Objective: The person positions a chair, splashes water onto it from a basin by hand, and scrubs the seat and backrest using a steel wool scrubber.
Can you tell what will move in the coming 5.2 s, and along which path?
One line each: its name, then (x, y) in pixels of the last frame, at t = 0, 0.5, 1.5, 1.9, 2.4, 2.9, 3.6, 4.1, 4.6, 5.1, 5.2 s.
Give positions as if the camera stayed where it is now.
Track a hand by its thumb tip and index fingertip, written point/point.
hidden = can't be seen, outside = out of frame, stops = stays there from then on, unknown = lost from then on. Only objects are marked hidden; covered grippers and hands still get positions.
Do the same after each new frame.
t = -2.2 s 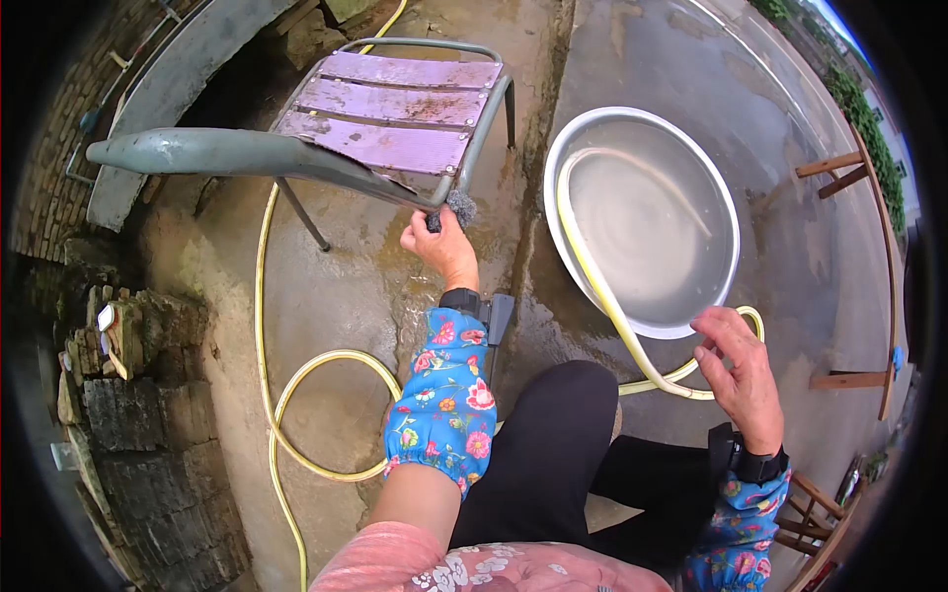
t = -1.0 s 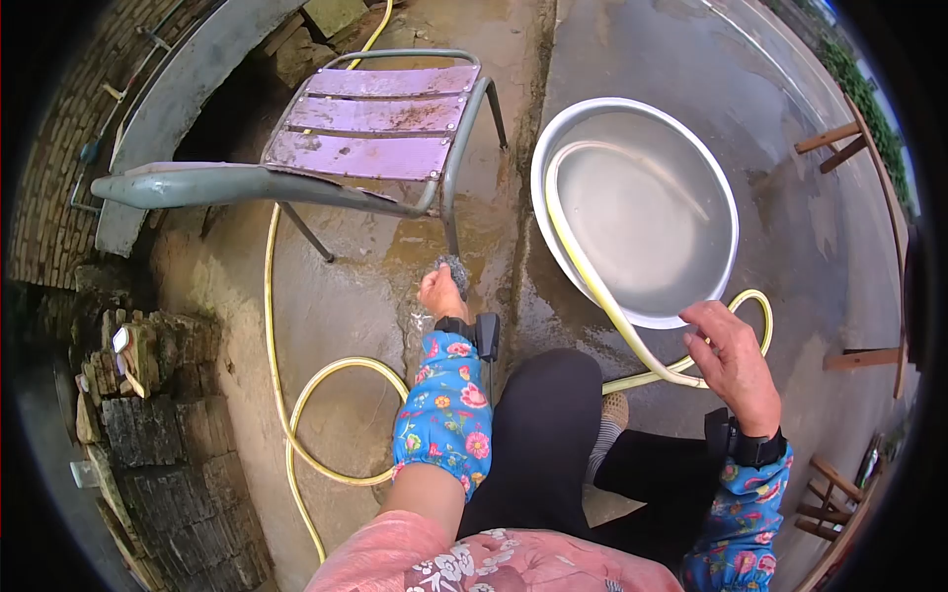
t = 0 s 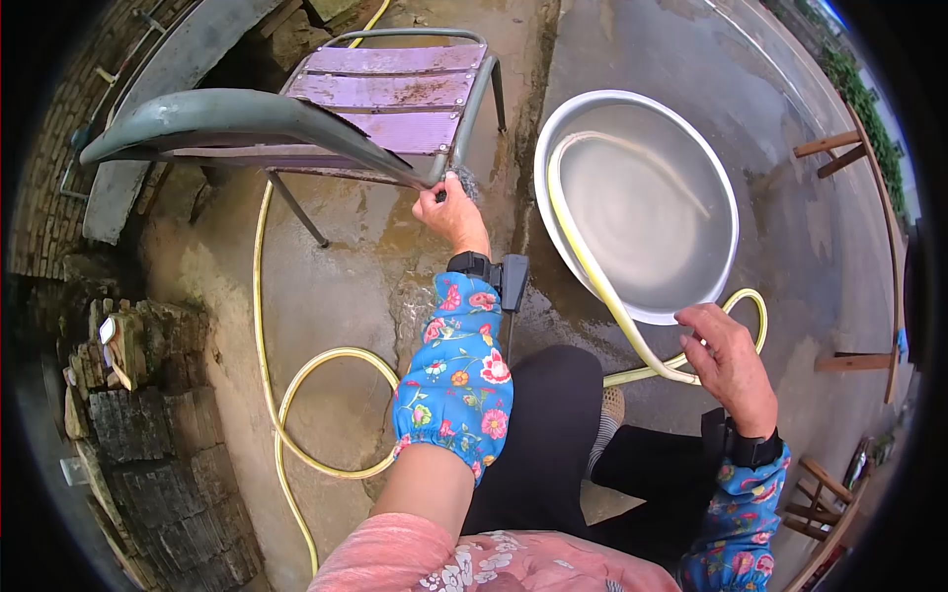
purple slatted metal chair: (367, 132) (367, 132) (367, 132) (382, 131) (318, 206) (319, 248) (287, 268) (272, 277) (264, 279) (272, 264) (274, 262)
steel wool scrubber: (459, 184) (451, 234) (595, 203) (630, 217) (375, 240) (419, 141) (367, 193) (282, 208) (260, 202) (261, 202) (243, 185)
left hand: (448, 174)/(446, 186) (440, 222)/(437, 232) (442, 186)/(420, 188) (416, 139)/(370, 149) (322, 280)/(320, 286) (282, 349)/(306, 349) (299, 340)/(318, 356) (278, 361)/(297, 373) (285, 360)/(303, 368) (306, 357)/(315, 358) (305, 357)/(313, 356)
right hand: (690, 342)/(686, 318) (692, 353)/(689, 330) (594, 219)/(598, 190) (629, 207)/(634, 190) (398, 252)/(365, 212) (432, 158)/(413, 123) (383, 192)/(375, 181) (290, 203)/(286, 202) (270, 202)/(263, 199) (271, 200)/(264, 197) (250, 181)/(247, 177)

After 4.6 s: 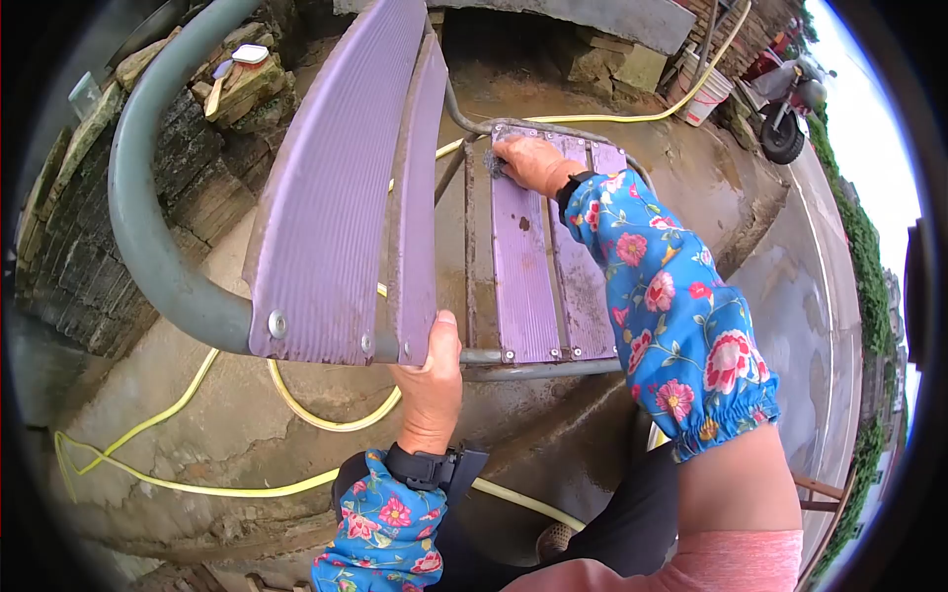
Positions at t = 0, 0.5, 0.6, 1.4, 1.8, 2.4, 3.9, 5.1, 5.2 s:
purple slatted metal chair: (511, 244) (512, 235) (516, 235) (511, 230) (517, 242) (518, 254) (510, 246) (464, 236) (463, 232)
steel wool scrubber: (501, 160) (499, 159) (494, 128) (533, 297) (528, 241) (551, 287) (577, 225) (499, 302) (514, 244)
left hand: (444, 315)/(449, 338) (450, 328)/(452, 334) (450, 327)/(453, 332) (444, 315)/(448, 333) (445, 314)/(447, 332) (450, 313)/(454, 336) (375, 238)/(370, 273) (489, 349)/(446, 338) (486, 352)/(445, 340)
right hand: (508, 170)/(504, 161) (508, 169)/(505, 160) (503, 133)/(502, 127) (545, 280)/(536, 268) (543, 252)/(538, 237) (566, 289)/(555, 273) (584, 245)/(583, 231) (514, 302)/(512, 284) (534, 245)/(532, 229)

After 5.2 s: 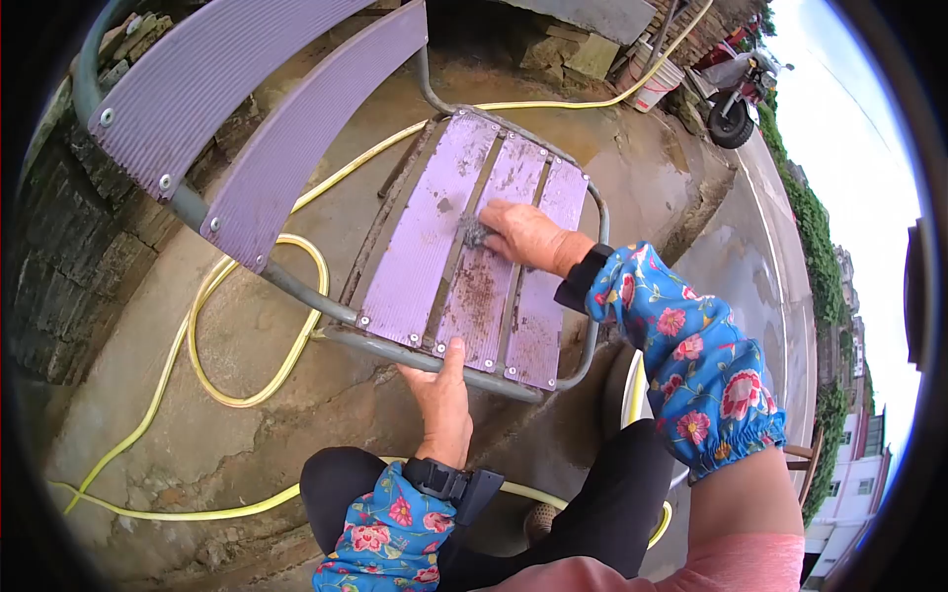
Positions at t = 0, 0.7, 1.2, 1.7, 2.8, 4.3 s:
purple slatted metal chair: (425, 222) (427, 222) (428, 221) (432, 218) (424, 220) (408, 213)
steel wool scrubber: (476, 232) (525, 141) (504, 132) (501, 131) (408, 230) (497, 333)
left hand: (457, 345)/(410, 336) (459, 346)/(414, 332) (462, 345)/(416, 332) (465, 343)/(425, 332) (470, 345)/(433, 325) (401, 330)/(375, 316)
right hand: (496, 233)/(494, 216) (531, 156)/(533, 150) (510, 148)/(514, 140) (508, 151)/(509, 141) (435, 214)/(433, 204) (528, 329)/(504, 311)

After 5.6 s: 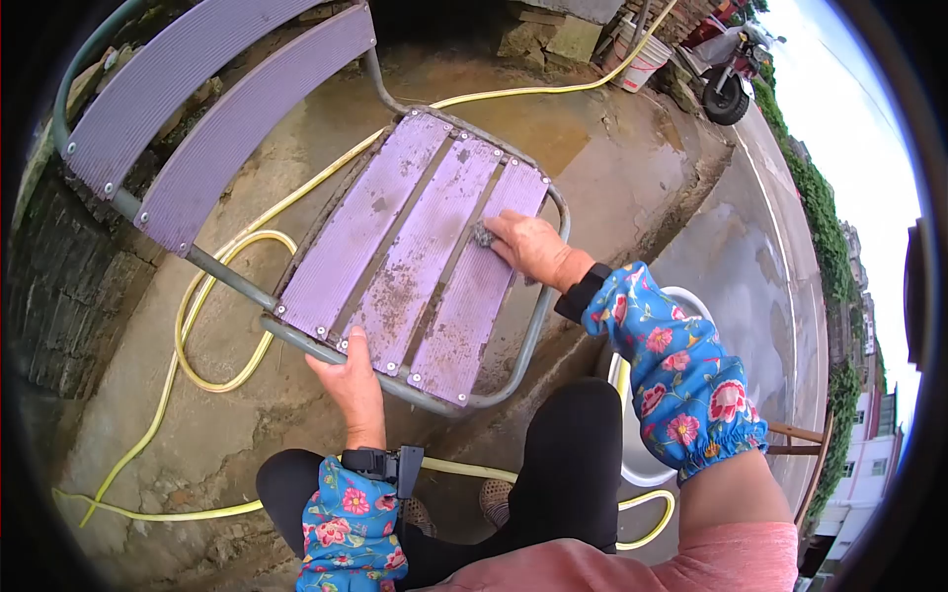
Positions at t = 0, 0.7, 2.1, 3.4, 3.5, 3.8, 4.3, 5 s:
purple slatted metal chair: (363, 219) (361, 219) (355, 234) (366, 229) (366, 228) (358, 228) (351, 236) (335, 250)
steel wool scrubber: (484, 234) (493, 171) (455, 330) (646, 415) (648, 364) (447, 341) (375, 307) (384, 149)
right hand: (500, 243)/(495, 231) (507, 180)/(502, 171) (476, 333)/(463, 312) (650, 404)/(653, 399) (656, 361)/(650, 346) (478, 357)/(458, 330) (397, 298)/(381, 279) (390, 166)/(383, 155)

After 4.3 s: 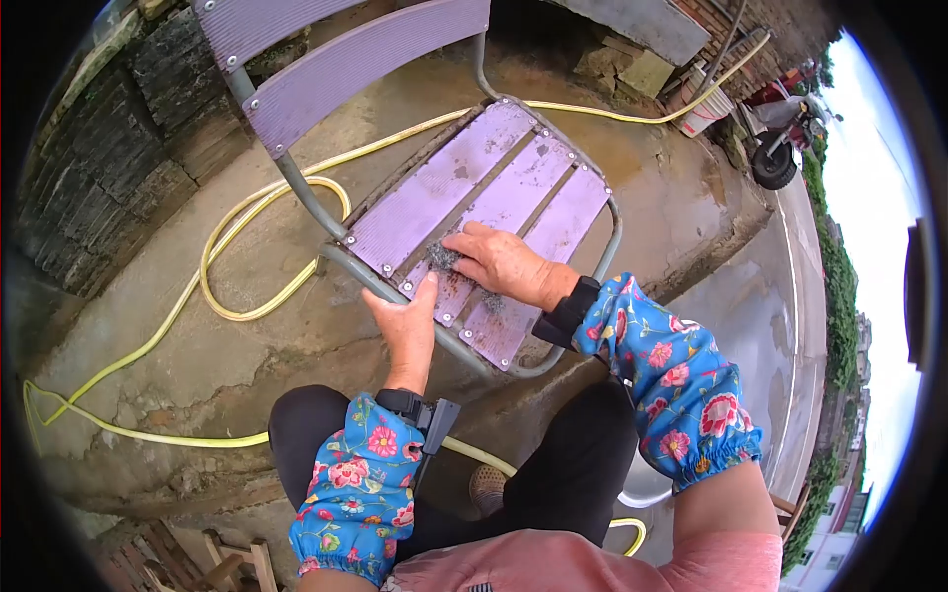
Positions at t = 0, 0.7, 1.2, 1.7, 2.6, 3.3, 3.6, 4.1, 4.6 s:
purple slatted metal chair: (440, 185) (421, 194) (431, 183) (423, 196) (445, 185) (451, 181) (454, 180) (450, 180) (443, 186)
steel wool scrubber: (444, 256) (478, 122) (496, 97) (473, 117) (533, 233) (557, 231) (578, 201) (591, 178) (531, 163)
right hand: (468, 253)/(457, 233) (480, 138)/(475, 127) (493, 107)/(488, 100) (475, 125)/(470, 117) (546, 242)/(541, 224) (564, 248)/(564, 236) (582, 215)/(583, 209) (595, 191)/(595, 186) (530, 177)/(529, 169)

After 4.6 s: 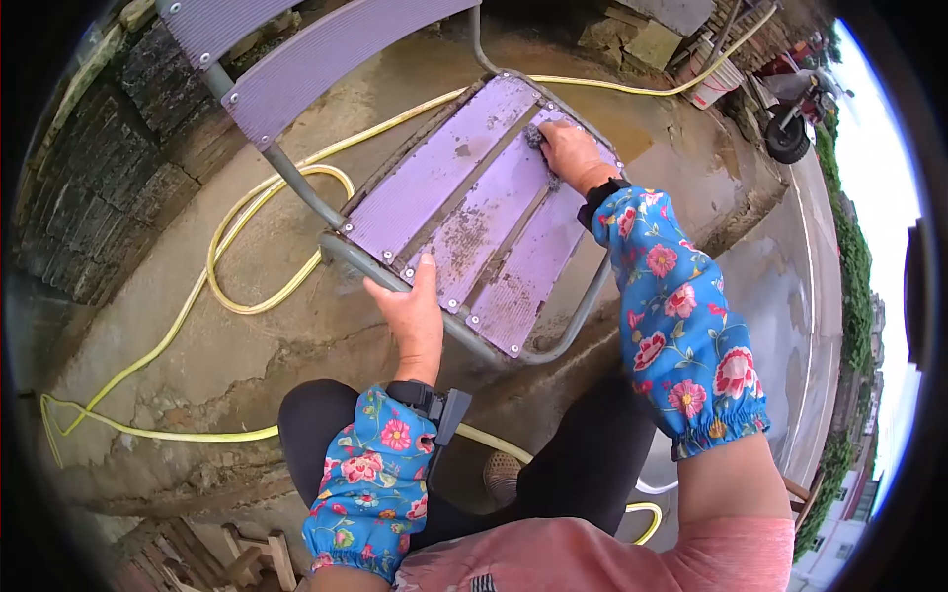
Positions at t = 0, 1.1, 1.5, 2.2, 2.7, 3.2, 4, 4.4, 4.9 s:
purple slatted metal chair: (441, 166) (436, 160) (434, 162) (434, 162) (433, 162) (426, 166) (416, 169) (422, 161) (445, 159)
steel wool scrubber: (536, 138) (551, 101) (553, 112) (490, 127) (508, 76) (498, 81) (457, 109) (458, 116) (691, 263)
left hand: (424, 255)/(385, 254) (397, 261)/(380, 261) (399, 261)/(383, 262) stops
right hand: (535, 152)/(534, 144) (561, 110)/(560, 108) (559, 122)/(560, 114) (502, 127)/(507, 117) (511, 89)/(516, 84) (499, 98)/(506, 91) (462, 118)/(469, 110) (457, 131)/(460, 119) (684, 277)/(689, 267)

